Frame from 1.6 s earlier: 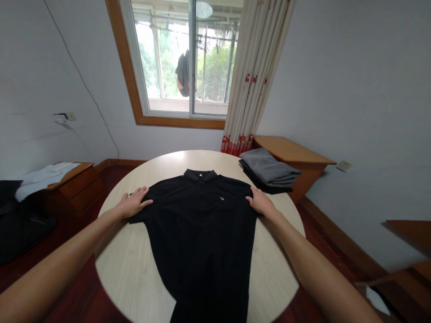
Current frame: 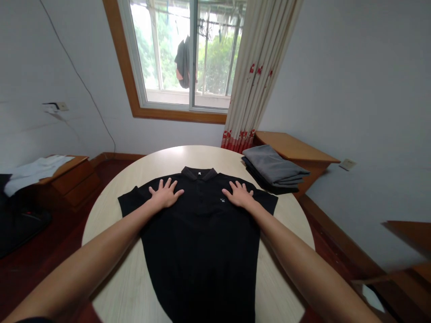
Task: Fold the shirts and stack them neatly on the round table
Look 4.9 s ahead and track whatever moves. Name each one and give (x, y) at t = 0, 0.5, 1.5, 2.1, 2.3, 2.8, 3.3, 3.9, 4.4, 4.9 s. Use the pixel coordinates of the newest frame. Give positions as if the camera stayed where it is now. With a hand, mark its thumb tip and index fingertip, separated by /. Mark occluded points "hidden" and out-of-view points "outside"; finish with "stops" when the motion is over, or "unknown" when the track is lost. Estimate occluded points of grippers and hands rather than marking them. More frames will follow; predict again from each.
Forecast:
black polo shirt: (202, 233) (201, 214) (203, 198) (199, 197) (200, 199) (201, 197) (202, 203) (208, 218) (202, 224) (201, 221)
left hand: (183, 189)/(178, 182) (182, 171)/(177, 165) (193, 187)/(193, 180) (178, 217)/(179, 219) (175, 241)/(191, 227) (168, 223)/(179, 221) (133, 235)/(126, 248) (163, 264)/(189, 245) (122, 267)/(138, 266) unknown
right hand: (223, 188)/(230, 181) (220, 171)/(227, 167) (218, 188)/(220, 181) (220, 218)/(224, 220) (224, 270)/(213, 241) (239, 230)/(236, 234) (286, 227)/(279, 230) (246, 231)/(243, 228) (270, 293)/(241, 232) (254, 258)/(244, 219)

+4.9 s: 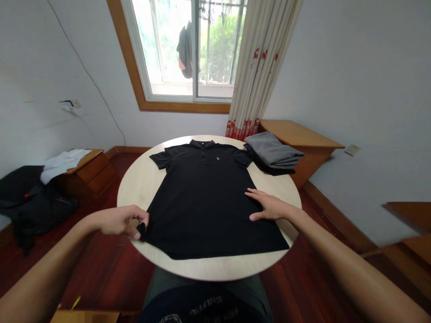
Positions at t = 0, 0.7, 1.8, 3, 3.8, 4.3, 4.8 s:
black polo shirt: (207, 196) (203, 204) (202, 197) (202, 191) (203, 193) (199, 195) (198, 197)
right hand: (250, 221)/(244, 194) (215, 177)/(219, 170) (232, 159)/(241, 157) (214, 149)/(220, 146) (217, 157)/(222, 154) stops

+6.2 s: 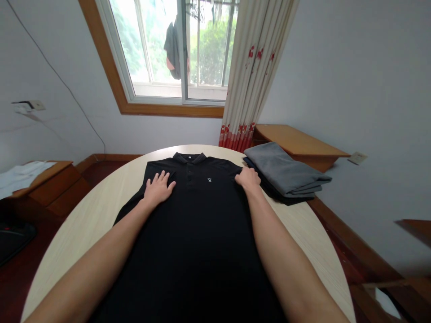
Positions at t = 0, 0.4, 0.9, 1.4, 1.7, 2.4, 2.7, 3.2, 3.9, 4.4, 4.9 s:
black polo shirt: (195, 229) (195, 228) (195, 231) (194, 232) (193, 231) (191, 210) (191, 213) (194, 230) (193, 231) (202, 236) (210, 227)
left hand: (175, 181)/(169, 173) (175, 182)/(169, 174) (174, 182)/(169, 174) (175, 182)/(170, 174) (172, 179)/(168, 173) (172, 162)/(163, 158) (176, 165)/(169, 157) (156, 208)/(156, 194) (120, 256)/(116, 250) (148, 277)/(148, 250) (163, 184)/(161, 183)
right hand: (237, 176)/(242, 170) (238, 184)/(250, 176) (238, 172)/(238, 160) (211, 182)/(213, 173) (208, 178)/(213, 172) (210, 160)/(218, 156) (198, 167)/(205, 160) (229, 200)/(232, 190) (234, 210)/(239, 201) (238, 212)/(241, 202) (187, 261)/(185, 238)

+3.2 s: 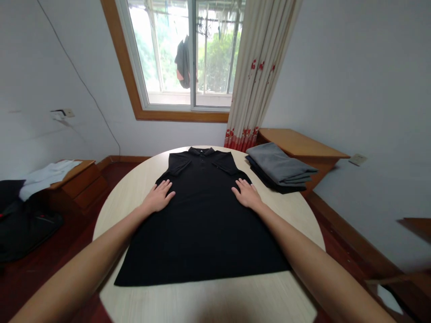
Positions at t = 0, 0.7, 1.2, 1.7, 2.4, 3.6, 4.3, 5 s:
black polo shirt: (203, 211) (204, 209) (211, 210) (217, 206) (217, 200) (215, 202) (220, 202) (219, 204)
left hand: (174, 192)/(173, 183) (151, 221)/(147, 218) (178, 222)/(174, 212) (179, 173)/(177, 174) (181, 152)/(184, 153) (203, 184)/(200, 176) (211, 262)/(209, 249) (207, 274)/(207, 266)
right hand: (232, 187)/(235, 181) (237, 196)/(241, 189) (239, 196)/(242, 190) (201, 222)/(199, 210) (204, 234)/(194, 234) (224, 207)/(219, 207) (249, 194)/(252, 192) (251, 205)/(255, 198)

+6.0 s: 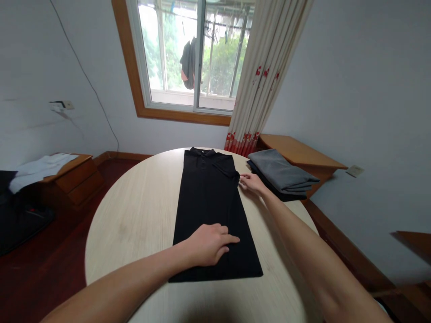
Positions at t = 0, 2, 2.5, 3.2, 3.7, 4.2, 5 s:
black polo shirt: (211, 206) (209, 201) (210, 203) (208, 194) (209, 203) (210, 211) (214, 209)
right hand: (239, 177)/(238, 177) (214, 153)/(213, 151) (214, 152)/(217, 150) (208, 159)/(212, 156) (213, 220)/(211, 204) (237, 200)/(228, 193) (246, 211)/(241, 221)

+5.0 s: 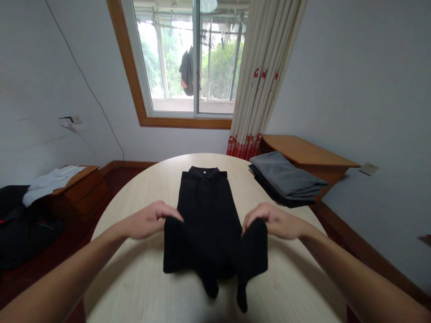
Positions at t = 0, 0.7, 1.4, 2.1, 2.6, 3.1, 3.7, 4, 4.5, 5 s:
black polo shirt: (211, 224) (206, 203) (211, 241) (211, 238) (211, 239) (212, 214) (214, 217) (214, 220) (212, 219) (211, 218)
left hand: (183, 224)/(186, 228) (188, 223)/(185, 217) (191, 195)/(187, 188) (189, 190)/(187, 182) (192, 215)/(188, 204) (190, 201)/(188, 195) (189, 248)/(190, 240) (188, 250)/(189, 243) (203, 204)/(196, 192) (201, 189)/(196, 180)
right hand: (245, 227)/(241, 236) (232, 212)/(232, 212) (225, 200)/(223, 194) (234, 200)/(229, 188) (227, 214)/(231, 205) (233, 198)/(233, 189) (243, 232)/(238, 230) (244, 236)/(242, 235) (220, 199)/(227, 190) (225, 190)/(230, 182)

